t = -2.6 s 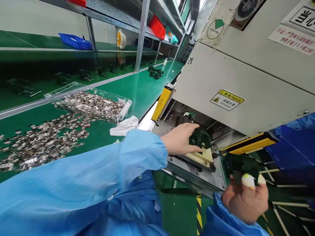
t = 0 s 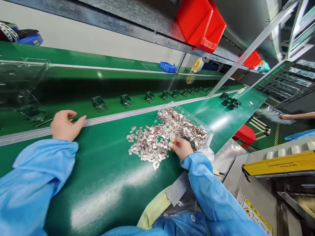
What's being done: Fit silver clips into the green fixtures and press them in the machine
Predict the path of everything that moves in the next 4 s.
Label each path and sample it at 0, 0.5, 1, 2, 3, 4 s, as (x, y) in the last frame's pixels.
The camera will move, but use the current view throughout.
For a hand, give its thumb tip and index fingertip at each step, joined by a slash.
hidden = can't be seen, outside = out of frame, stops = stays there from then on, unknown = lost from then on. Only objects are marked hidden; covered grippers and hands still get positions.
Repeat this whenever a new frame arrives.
green plastic fixture: (33, 115) (33, 115) (49, 114) (187, 192) (183, 195) (188, 186)
small silver clip: hidden (168, 144) (174, 153) (185, 194) (184, 197) hidden
left hand: (86, 120)/(76, 116) (49, 125)/(13, 118) (74, 116)/(43, 116) (183, 200)/(179, 180) (179, 195)/(175, 182) (188, 189)/(179, 177)
right hand: (171, 145)/(171, 146) (170, 147)/(168, 146) (177, 152)/(175, 150) (189, 198)/(191, 192) (182, 196)/(188, 189) (195, 201)/(189, 199)

